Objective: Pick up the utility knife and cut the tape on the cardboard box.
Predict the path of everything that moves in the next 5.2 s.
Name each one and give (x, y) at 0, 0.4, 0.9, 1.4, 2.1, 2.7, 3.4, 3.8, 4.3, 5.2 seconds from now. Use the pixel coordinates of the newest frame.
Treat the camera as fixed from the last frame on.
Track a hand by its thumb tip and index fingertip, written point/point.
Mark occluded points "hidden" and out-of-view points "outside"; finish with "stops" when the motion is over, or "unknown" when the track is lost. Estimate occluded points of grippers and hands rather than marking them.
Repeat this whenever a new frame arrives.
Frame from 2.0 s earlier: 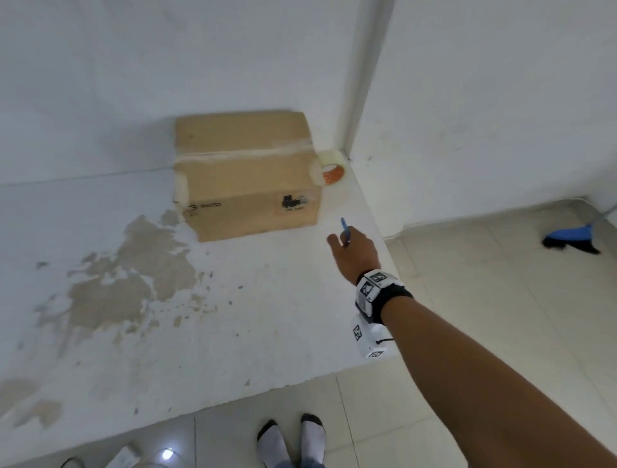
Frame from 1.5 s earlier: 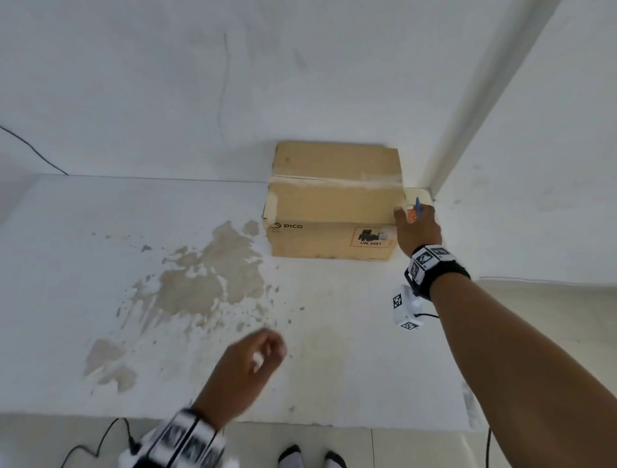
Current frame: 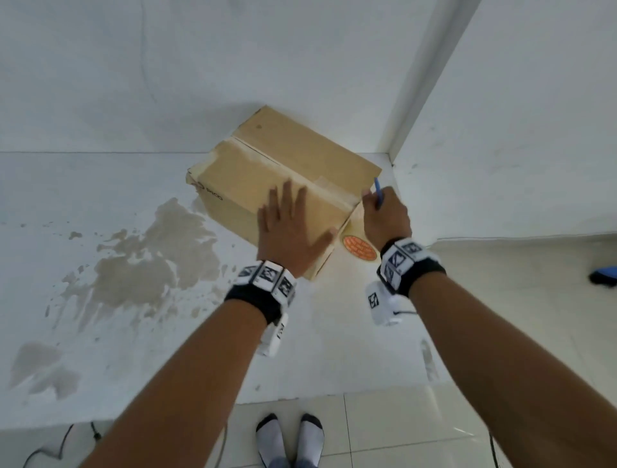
blue utility knife: (379, 194) (383, 187) (361, 242) (354, 234) (305, 279) (303, 274) (314, 272) (304, 272) (300, 273) (304, 259)
roll of clear tape: (361, 241) (351, 251) (281, 297) (279, 293) (279, 293) (279, 293) (287, 290) (286, 300) (287, 303) (279, 316)
left hand: (332, 227)/(299, 184) (315, 256)/(306, 208) (232, 260)/(267, 207) (227, 256)/(264, 206) (226, 254)/(262, 204) (230, 255)/(255, 201) (281, 262)/(284, 281) (282, 279)/(292, 294) (281, 281)/(292, 297) (274, 300)/(287, 313)
right hand: (368, 189)/(373, 205) (356, 186)/(379, 177) (322, 238)/(352, 245) (317, 229)/(347, 237) (310, 265)/(295, 253) (309, 277)/(300, 286) (319, 263)/(314, 260) (310, 264)/(310, 263) (307, 261)/(307, 260) (294, 260)/(310, 253)

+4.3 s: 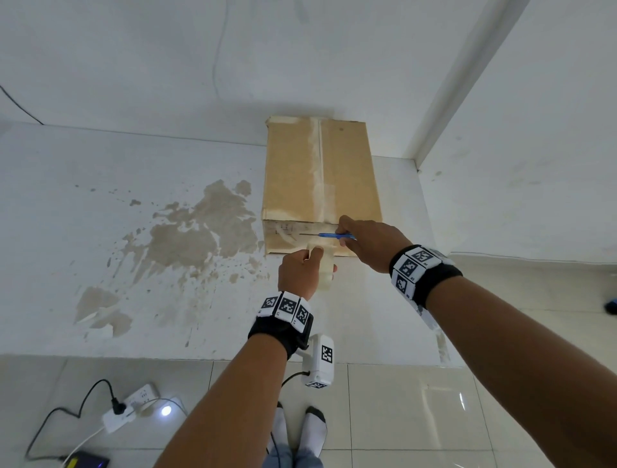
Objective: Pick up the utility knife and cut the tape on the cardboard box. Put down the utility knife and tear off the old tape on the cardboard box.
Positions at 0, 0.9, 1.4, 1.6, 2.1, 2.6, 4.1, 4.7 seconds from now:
blue utility knife: (343, 236) (350, 222) (338, 208) (338, 206) (359, 188) (357, 226) (409, 330) (409, 330)
roll of clear tape: (323, 269) (314, 281) (314, 284) (314, 283) (311, 280) (313, 283) (310, 290) (304, 285)
left hand: (320, 249)/(326, 267) (311, 267)/(319, 281) (313, 270)/(320, 284) (312, 269)/(320, 282) (307, 267)/(315, 280) (307, 268)/(318, 281) (305, 274)/(315, 288) (297, 270)/(307, 282)
right hand: (344, 235)/(343, 235) (334, 231)/(347, 227) (327, 221)/(343, 219) (327, 221)/(345, 219) (358, 195)/(347, 204) (352, 239)/(344, 205) (337, 228)/(331, 224) (332, 238)/(334, 224)

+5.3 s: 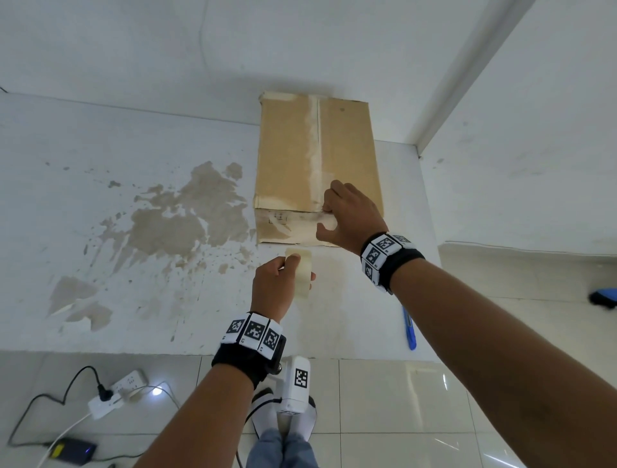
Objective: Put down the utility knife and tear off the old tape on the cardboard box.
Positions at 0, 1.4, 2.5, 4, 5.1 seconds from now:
right hand: (323, 226)/(331, 214) (317, 220)/(331, 214) (312, 220)/(330, 213) (323, 219)/(335, 215) (328, 221)/(334, 214)

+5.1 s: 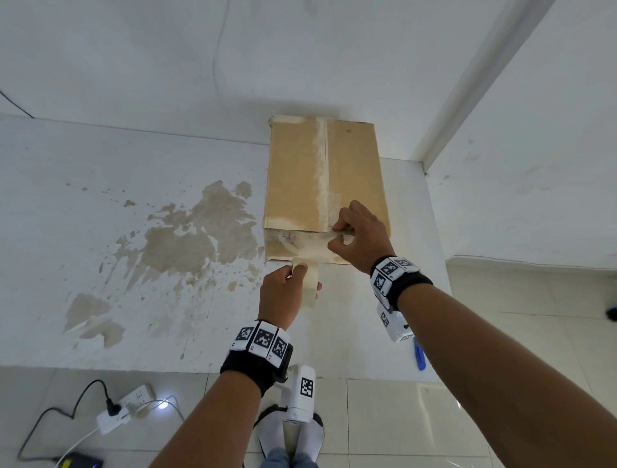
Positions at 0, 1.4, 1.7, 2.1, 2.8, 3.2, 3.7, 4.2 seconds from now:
left hand: (301, 266)/(311, 279) (298, 261)/(307, 273) (300, 261)/(310, 273) (302, 260)/(310, 273) (307, 258)/(314, 272) (299, 261)/(305, 274) (301, 255)/(306, 271) (305, 254)/(308, 271)
right hand: (335, 241)/(341, 234) (318, 243)/(336, 230) (321, 245)/(339, 230) (321, 242)/(339, 231) (344, 245)/(343, 233) (318, 243)/(337, 232) (321, 243)/(337, 232) (327, 240)/(340, 234)

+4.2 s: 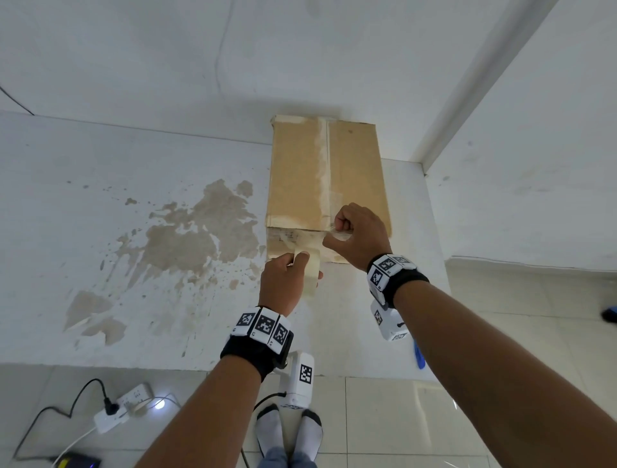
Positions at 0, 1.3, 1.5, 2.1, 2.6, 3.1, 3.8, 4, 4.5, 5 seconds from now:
roll of clear tape: (308, 273) (304, 269) (307, 267) (297, 268) (307, 244) (341, 173) (336, 156) (324, 155) (330, 156) (326, 151)
left hand: (308, 252)/(310, 270) (300, 251)/(309, 265) (305, 247)/(313, 264) (292, 250)/(304, 262) (304, 234)/(314, 239) (341, 162)/(356, 176) (337, 132)/(350, 144) (328, 127)/(342, 144) (330, 119)/(337, 140) (327, 114)/(333, 136)
right hand: (329, 239)/(342, 233) (339, 249)/(340, 232) (328, 243)/(340, 233) (325, 226)/(336, 231) (330, 192)/(322, 193) (337, 125)/(328, 136) (350, 97)/(349, 105) (341, 96)/(341, 102) (341, 71)/(345, 78) (325, 80)/(325, 73)

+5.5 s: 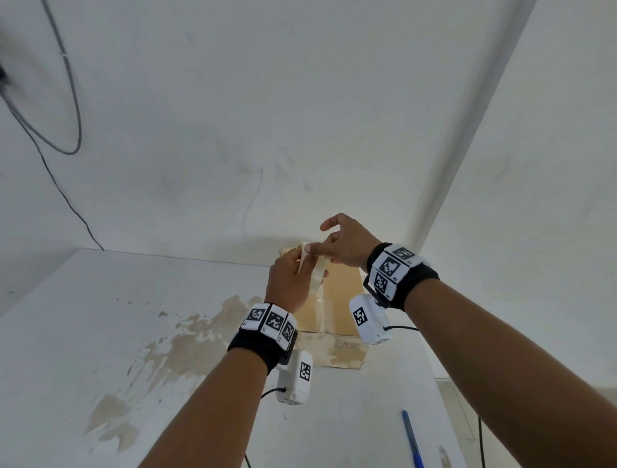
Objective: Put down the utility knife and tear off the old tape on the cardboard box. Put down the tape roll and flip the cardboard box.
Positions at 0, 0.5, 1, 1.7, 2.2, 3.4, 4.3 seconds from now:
roll of clear tape: (312, 267) (307, 268) (303, 263) (305, 267) (309, 267) (303, 249) hidden
left hand: (312, 245)/(318, 261) (301, 251)/(312, 264) (302, 240)/(306, 259) (305, 252)/(311, 260) (308, 249)/(312, 260) (276, 230)/(284, 245) unknown
right hand: (304, 246)/(321, 231) (297, 250)/(332, 225) (299, 234)/(301, 240) (304, 232)/(305, 236) (309, 230)/(313, 238) (330, 214)/(322, 236) unknown

